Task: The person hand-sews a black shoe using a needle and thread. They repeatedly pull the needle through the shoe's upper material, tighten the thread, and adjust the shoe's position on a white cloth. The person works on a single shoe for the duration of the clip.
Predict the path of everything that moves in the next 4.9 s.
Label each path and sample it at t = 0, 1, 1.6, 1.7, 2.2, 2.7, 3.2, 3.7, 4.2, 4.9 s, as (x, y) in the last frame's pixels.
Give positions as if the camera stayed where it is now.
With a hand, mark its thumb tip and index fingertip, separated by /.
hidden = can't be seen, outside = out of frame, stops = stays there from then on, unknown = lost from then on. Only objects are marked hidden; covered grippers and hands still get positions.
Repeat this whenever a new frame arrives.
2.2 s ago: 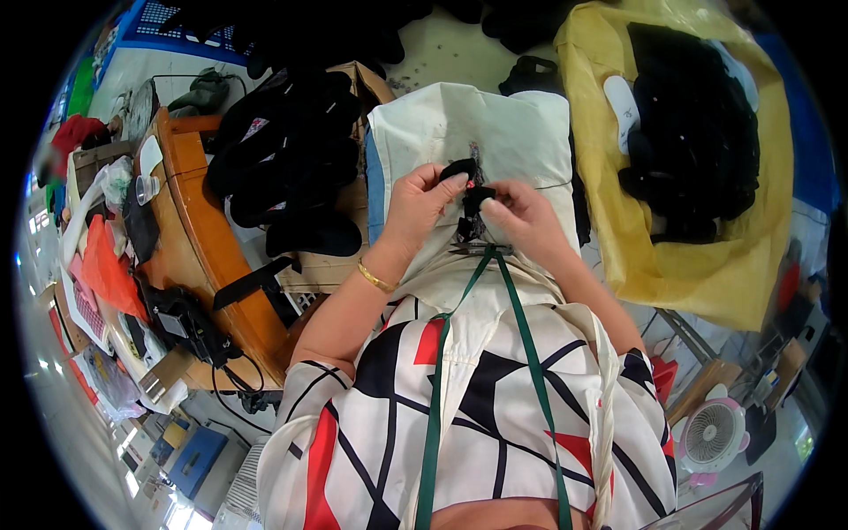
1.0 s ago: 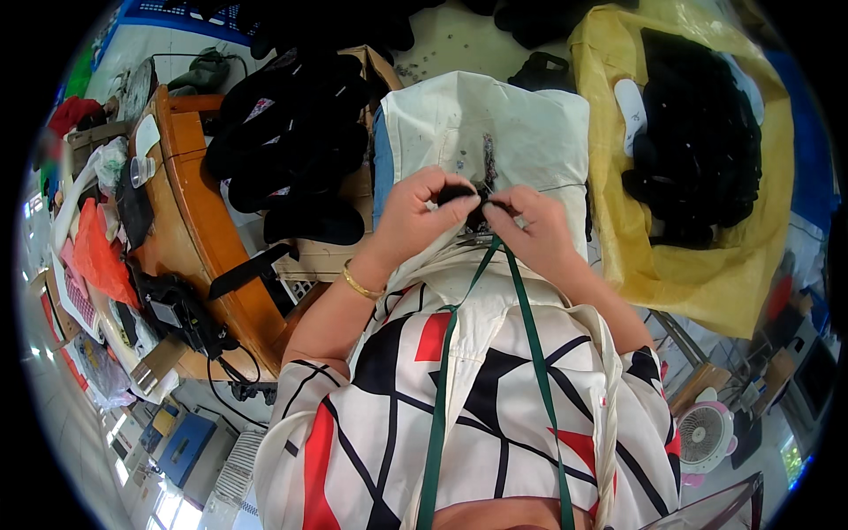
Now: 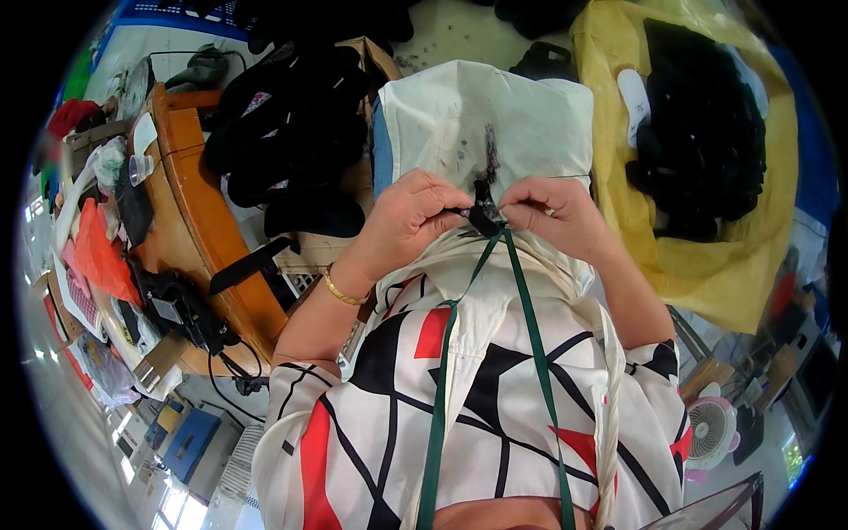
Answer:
black fabric bow with pink bead: (480, 215) (481, 244) (484, 249) (483, 250) (484, 246) (469, 227) (450, 196) (470, 183) (468, 183) (510, 149)
black cloth shoe: (256, 106) (256, 106) (256, 106) (256, 106) (256, 106) (256, 106) (256, 106) (256, 106) (268, 112) (380, 193)
sewing needle with black thread: (498, 207) (482, 239) (485, 241) (483, 243) (484, 243) (475, 223) (684, 138) hidden hidden hidden
left hand: (462, 223)/(466, 203) (468, 249)/(473, 233) (469, 253)/(477, 239) (469, 255)/(476, 241) (477, 254)/(481, 241) (480, 236)/(478, 225) (451, 201)/(446, 193) (447, 177)/(442, 169) (220, 122)/(238, 112) (423, 208)/(404, 170)
right hand: (512, 209)/(507, 206) (501, 241)/(489, 235) (506, 249)/(492, 243) (503, 249)/(491, 245) (491, 244)/(478, 214) (492, 245)/(487, 240) (704, 146)/(703, 169) (491, 187)/(491, 173) (488, 185)/(491, 174) (529, 156)/(522, 154)

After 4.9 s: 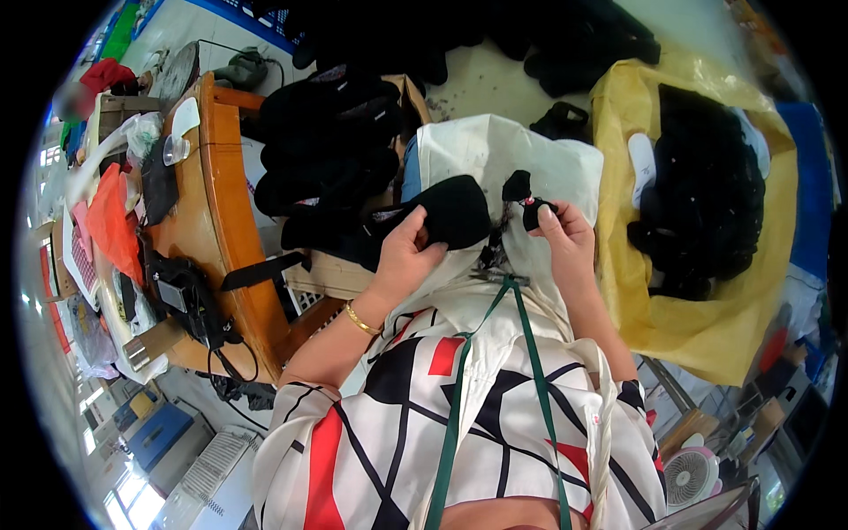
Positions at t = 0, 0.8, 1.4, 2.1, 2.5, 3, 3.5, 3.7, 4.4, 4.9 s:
black fabric bow with pink bead: (527, 200) (473, 161) (463, 163) (475, 159) (487, 159) (471, 160) (450, 224) (440, 229) stops
black cloth shoe: (404, 225) (440, 205) (436, 224) (443, 219) (447, 214) (442, 228) (441, 216) stops
sewing needle with black thread: hidden hidden hidden hidden hidden hidden (462, 211) (512, 217) (487, 215) (471, 219)
left hand: (441, 245)/(429, 207) (440, 203)/(440, 203) (435, 239)/(439, 219) (460, 233)/(466, 199) (461, 223)/(472, 194) (453, 211)/(466, 211) (460, 214)/(466, 202) (446, 205)/(459, 199) (465, 214)/(466, 198) (463, 216)/(463, 198)
right hand: (544, 208)/(538, 206) (484, 173)/(486, 173) (482, 174)/(474, 174) (491, 171)/(483, 173) (495, 173)/(498, 173) (486, 166)/(492, 162) (467, 236)/(468, 228) (527, 223)/(520, 222) (499, 230)/(497, 226) (484, 234)/(480, 229)

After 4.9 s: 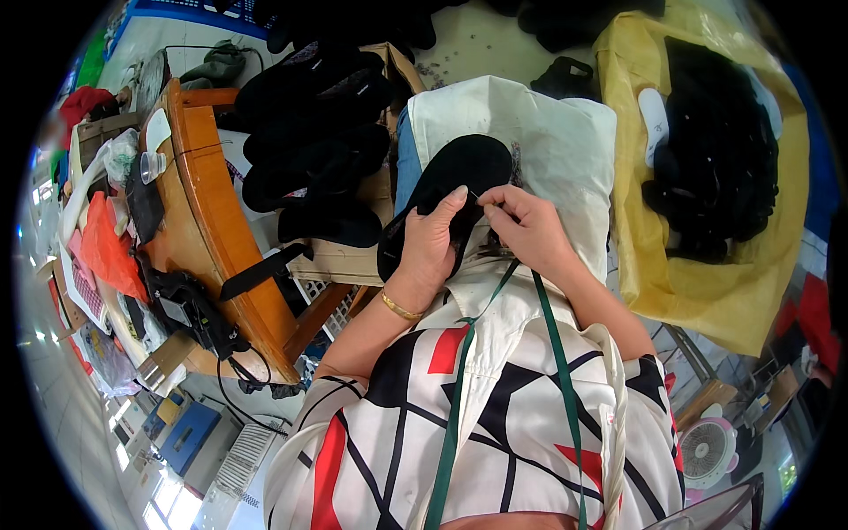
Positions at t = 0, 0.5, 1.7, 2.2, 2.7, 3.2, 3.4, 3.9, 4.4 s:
black fabric bow with pink bead: (444, 215) (450, 220) (453, 216) (465, 221) (497, 220) (490, 211) (493, 208) (508, 226) (515, 228)
black cloth shoe: (447, 200) (451, 204) (447, 203) (440, 214) (500, 185) (498, 189) (504, 190) (507, 194) (519, 188)
sewing needle with black thread: (474, 195) (477, 201) (465, 183) (519, 154) (688, 145) (649, 163) (649, 160) (701, 164) (695, 173)
left hand: (465, 194)/(463, 173) (469, 199)/(467, 181) (474, 204)/(477, 185) (491, 218)/(492, 201) (504, 234)/(494, 220) (495, 229)/(487, 218) (497, 230)/(491, 221) (511, 242)/(505, 223) (512, 237)/(511, 219)
right hand: (491, 211)/(485, 205) (486, 208)/(485, 207) (494, 191)/(496, 183) (499, 156)/(500, 161) (685, 148)/(680, 155) (650, 161)/(645, 165) (650, 158)/(645, 162) (698, 165)/(697, 168) (690, 175)/(690, 178)

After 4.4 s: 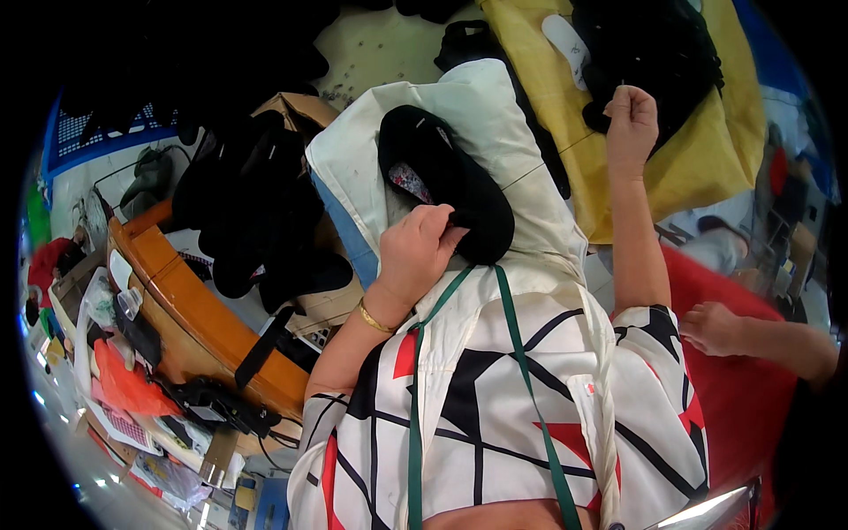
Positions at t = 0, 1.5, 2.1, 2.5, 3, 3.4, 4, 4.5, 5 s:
black fabric bow with pink bead: (458, 221) (447, 221) (451, 224) (463, 216) (470, 217) (472, 219) (449, 225) (417, 237) (436, 235)
black cloth shoe: (447, 182) (438, 177) (435, 178) (432, 172) (434, 173) (434, 174) (421, 174) (422, 187) (429, 184)
sewing needle with black thread: (623, 85) (451, 220) (454, 222) (467, 218) (473, 221) (476, 222) hidden hidden (443, 232)
left hand: (460, 230)/(450, 214) (433, 221)/(437, 215) (438, 221)/(438, 213) (457, 225)/(453, 215) (463, 228)/(459, 219) (463, 231)/(459, 221) (443, 236)/(442, 229) (423, 239)/(421, 233) (450, 239)/(446, 228)
right hand: (618, 89)/(619, 91) (471, 224)/(462, 218) (469, 225)/(466, 222) (472, 223)/(468, 225) (476, 226)/(466, 222) (483, 228)/(473, 226) (453, 239)/(448, 220) (432, 212)/(434, 212) (455, 231)/(457, 226)

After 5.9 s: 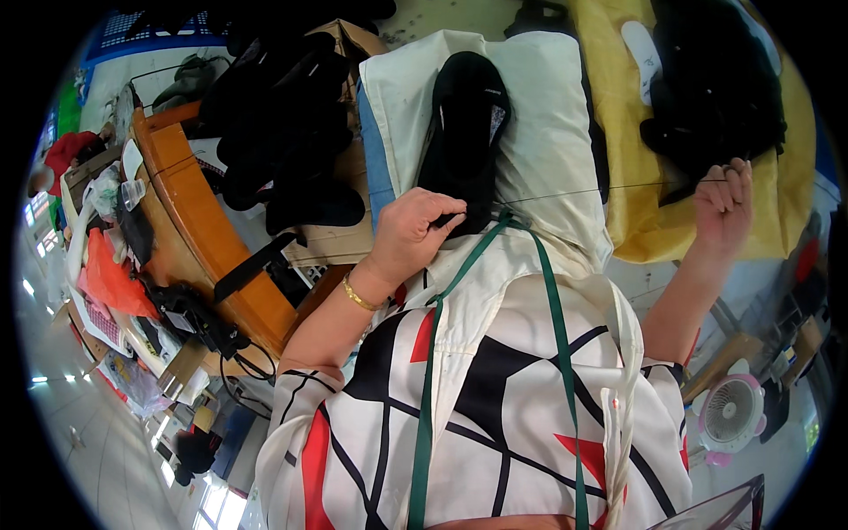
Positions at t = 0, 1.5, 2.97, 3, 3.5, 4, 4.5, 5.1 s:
black fabric bow with pink bead: (460, 215) (478, 212) (465, 210) (465, 210) (462, 210) (449, 207) (463, 207) (460, 202)
sewing needle with black thread: (746, 159) hidden (469, 201) (469, 201) (467, 203) (447, 194) (601, 61) (469, 200)
right hand: (741, 165)/(736, 159) (731, 132)/(723, 112) (492, 207)/(485, 200) (490, 207)/(484, 199) (479, 202)/(476, 194) (461, 192)/(461, 185) (607, 68)/(607, 83) (490, 205)/(485, 198)

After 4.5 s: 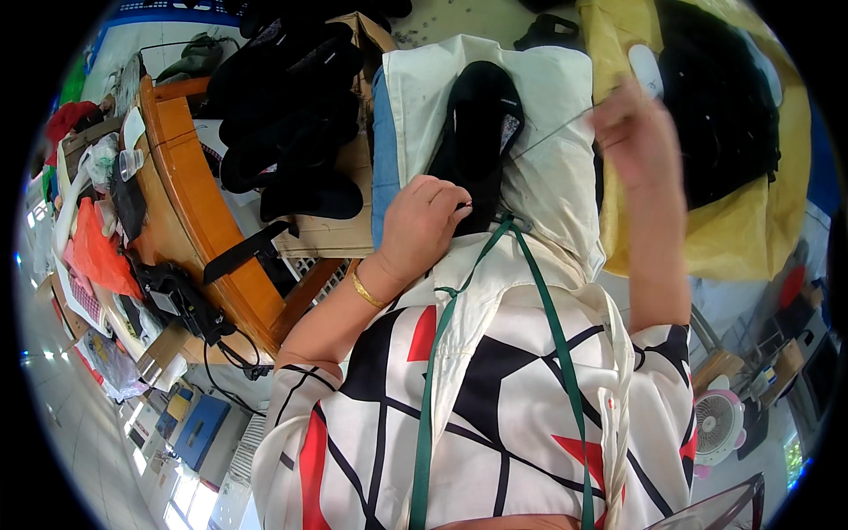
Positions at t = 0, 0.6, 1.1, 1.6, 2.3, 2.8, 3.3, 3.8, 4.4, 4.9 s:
black fabric bow with pink bead: (468, 207) (465, 201) (467, 202) (465, 202) (465, 209) (458, 207) (467, 208) (469, 205) (471, 197) (438, 176)
black cloth shoe: (477, 143) (479, 141) (476, 141) (476, 141) (476, 139) (478, 139) (472, 147) (480, 143) (472, 147) (395, 108)
sewing needle with black thread: (617, 82) (475, 200) (475, 205) (471, 205) (466, 201) (455, 193) (464, 112) (589, 48) (730, 17) hidden
left hand: (465, 210)/(463, 202) (461, 210)/(457, 196) (461, 209)/(457, 197) (458, 212)/(453, 202) (454, 226)/(464, 207) (448, 228)/(464, 212) (459, 218)/(463, 203) (462, 211)/(461, 202) (460, 221)/(421, 204) (330, 118)/(320, 102)
right hand: (623, 90)/(620, 103) (496, 207)/(490, 200) (497, 216)/(489, 208) (487, 213)/(484, 206) (475, 194)/(479, 190) (462, 194)/(467, 192) (466, 102)/(469, 131) unknown

